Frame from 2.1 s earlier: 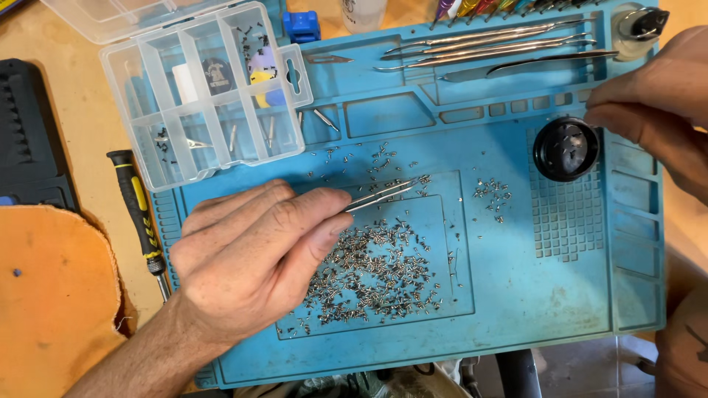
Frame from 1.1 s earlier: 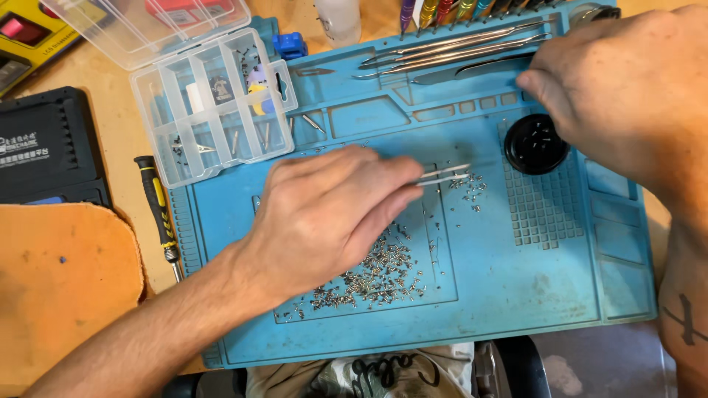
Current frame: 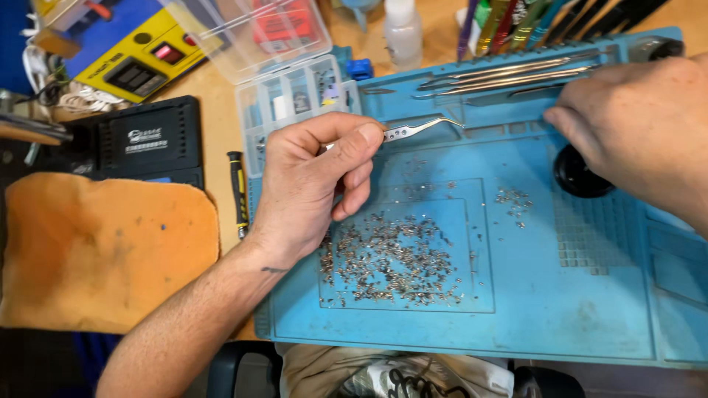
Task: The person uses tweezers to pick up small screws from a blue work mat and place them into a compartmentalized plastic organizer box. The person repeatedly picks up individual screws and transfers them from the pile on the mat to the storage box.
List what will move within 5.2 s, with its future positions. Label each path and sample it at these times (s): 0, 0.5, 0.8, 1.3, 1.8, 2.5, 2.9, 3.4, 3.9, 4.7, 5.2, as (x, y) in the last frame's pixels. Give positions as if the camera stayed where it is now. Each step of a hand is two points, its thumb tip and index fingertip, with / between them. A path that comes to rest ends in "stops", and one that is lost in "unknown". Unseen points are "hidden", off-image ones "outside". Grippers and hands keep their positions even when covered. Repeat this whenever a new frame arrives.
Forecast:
curved metal tweezers: (394, 133) (242, 108) (262, 129) (263, 129) (348, 204) (361, 198) (358, 221) (366, 217) (408, 199) (408, 191) (389, 185)
left hand: (375, 132)/(383, 143) (221, 111)/(238, 116) (246, 127)/(259, 135) (239, 132)/(249, 128) (341, 210)/(335, 199) (349, 208)/(347, 188) (352, 234)/(341, 215) (360, 231)/(348, 210) (401, 212)/(396, 193) (395, 203)/(400, 185) (370, 194)/(382, 182)
right hand: (550, 111)/(580, 114) (577, 122)/(588, 121) (617, 139)/(622, 146) (604, 140)/(608, 141) (535, 142)/(541, 138) (511, 152)/(516, 140) (509, 151)/(515, 141) (495, 140)/(516, 146) (491, 142)/(524, 154) (493, 138)/(527, 150) (491, 141)/(518, 146)

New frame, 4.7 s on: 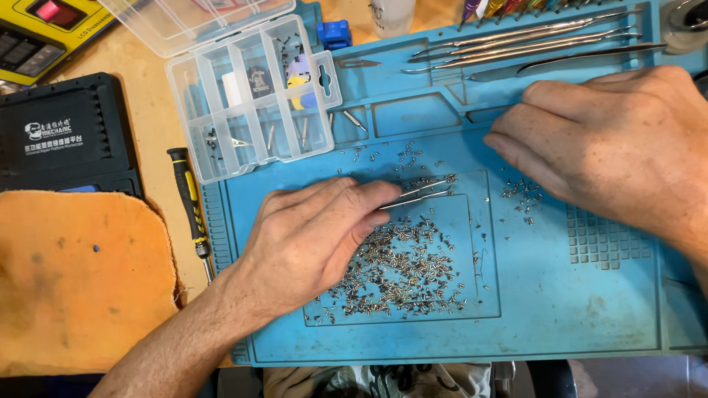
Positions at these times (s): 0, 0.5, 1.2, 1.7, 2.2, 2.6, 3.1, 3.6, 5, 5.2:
curved metal tweezers: (400, 198) (378, 193) (244, 149) (357, 169) (364, 166) (365, 166) (362, 168) (367, 177) (234, 164) (269, 167)
left hand: (386, 213)/(391, 191) (356, 208)/(369, 189) (195, 163)/(219, 139) (341, 192)/(347, 163) (343, 186)/(351, 165) (345, 187)/(351, 164) (339, 188)/(346, 167) (347, 196)/(356, 177) (200, 178)/(218, 167) (247, 180)/(257, 163)
right hand: (489, 122)/(526, 136) (487, 126)/(518, 131) (515, 139)/(513, 127) (507, 136)/(508, 123) (509, 142)/(507, 122) (509, 139)/(509, 120) (508, 138)/(510, 123) (511, 139)/(513, 124) (535, 133)/(534, 116) (537, 132)/(533, 116)

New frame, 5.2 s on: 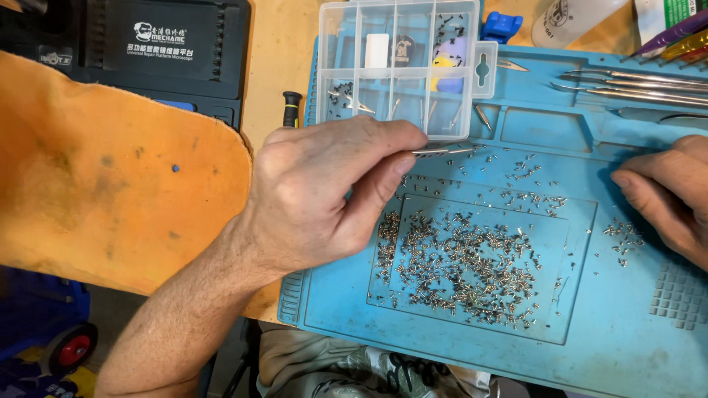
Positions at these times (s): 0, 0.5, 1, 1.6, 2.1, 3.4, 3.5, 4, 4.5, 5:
curved metal tweezers: (429, 148) (446, 168) (439, 162) (424, 161) (406, 176) (390, 168) (392, 168) (375, 161) (386, 185) (444, 221)
left hand: (405, 154)/(415, 140) (422, 173)/(435, 162) (413, 168)/(432, 157) (420, 165)/(416, 154) (425, 182)/(420, 170) (403, 157)/(408, 167) (403, 157)/(410, 170) (394, 148)/(398, 158) (402, 181)/(411, 172) (432, 218)/(429, 221)
right hand: (619, 185)/(618, 169) (612, 185)/(613, 175) (611, 192)/(608, 177) (614, 188)/(611, 173) (622, 185)/(617, 170) (615, 197)/(610, 180) (614, 197)/(608, 180) (628, 190)/(624, 189) (629, 192)/(625, 187) (622, 194)/(616, 176)

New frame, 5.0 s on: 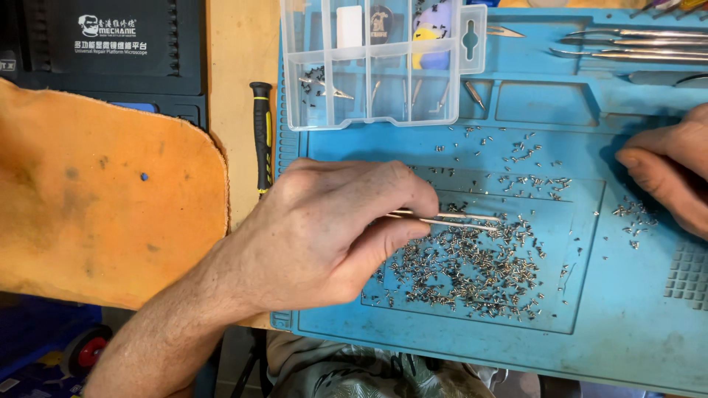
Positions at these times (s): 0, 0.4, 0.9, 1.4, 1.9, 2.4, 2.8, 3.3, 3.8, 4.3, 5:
curved metal tweezers: (436, 218) (427, 214) (397, 213) (398, 211) (410, 198) (416, 202) (376, 195) (353, 62) (378, 82) (424, 210) (425, 197)
left hand: (422, 215)/(419, 220) (411, 206)/(417, 210) (383, 199)/(396, 207) (381, 195)/(391, 203) (396, 184)/(401, 193) (403, 193)/(409, 192) (359, 184)/(369, 180) (322, 69)/(334, 58) (349, 93)/(358, 76) (399, 198)/(408, 197) (400, 194)/(407, 186)
right hand: (631, 163)/(624, 145) (628, 161)/(623, 143) (624, 157)/(617, 149) (628, 157)/(621, 139) (624, 155)/(616, 143) (621, 160)/(618, 140) (597, 154)/(600, 151) (590, 147)/(597, 143) (590, 149)/(594, 147) (588, 155)/(593, 149) (587, 154)/(592, 148)

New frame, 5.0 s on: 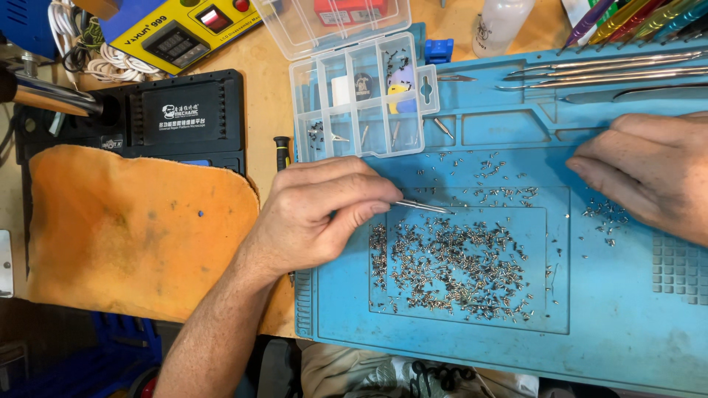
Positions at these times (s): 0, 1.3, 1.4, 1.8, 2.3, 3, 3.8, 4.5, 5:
curved metal tweezers: (407, 203) (416, 212) (417, 211) (413, 211) (409, 207) (424, 206) (425, 197) (446, 236) (460, 259)
left hand: (385, 202)/(395, 197) (398, 207)/(403, 206) (396, 207)/(401, 205) (392, 205)/(399, 203) (389, 202)/(394, 203) (419, 205)/(425, 200) (412, 198)/(420, 189) (438, 235)/(442, 228) (421, 248)/(414, 262)
right hand: (573, 163)/(578, 157) (573, 170)/(578, 155) (572, 169)/(577, 159) (572, 168)/(579, 157) (574, 169)/(578, 156) (506, 254)/(504, 214) (615, 207)/(582, 206) (553, 165)/(562, 162) (408, 54)/(418, 48)

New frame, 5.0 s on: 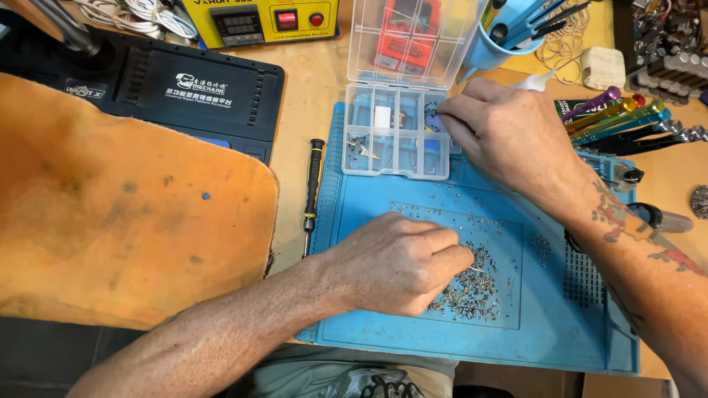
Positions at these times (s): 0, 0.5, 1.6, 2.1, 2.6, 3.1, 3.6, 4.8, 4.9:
curved metal tweezers: (473, 269) (477, 240) (446, 226) (450, 226) (447, 226) (443, 217) stops
left hand: (437, 260)/(436, 270) (467, 240)/(471, 234) (430, 218)/(433, 223) (438, 219)/(419, 231) (433, 219)/(434, 225) (437, 211)/(438, 214) stops
right hand: (443, 113)/(447, 111) (529, 164)/(526, 165) (488, 223)/(482, 216) (488, 223)/(484, 220) (489, 220)/(484, 219) (474, 248)/(469, 230) (477, 243)/(481, 239) (489, 245)/(493, 246) (487, 241)/(490, 245)

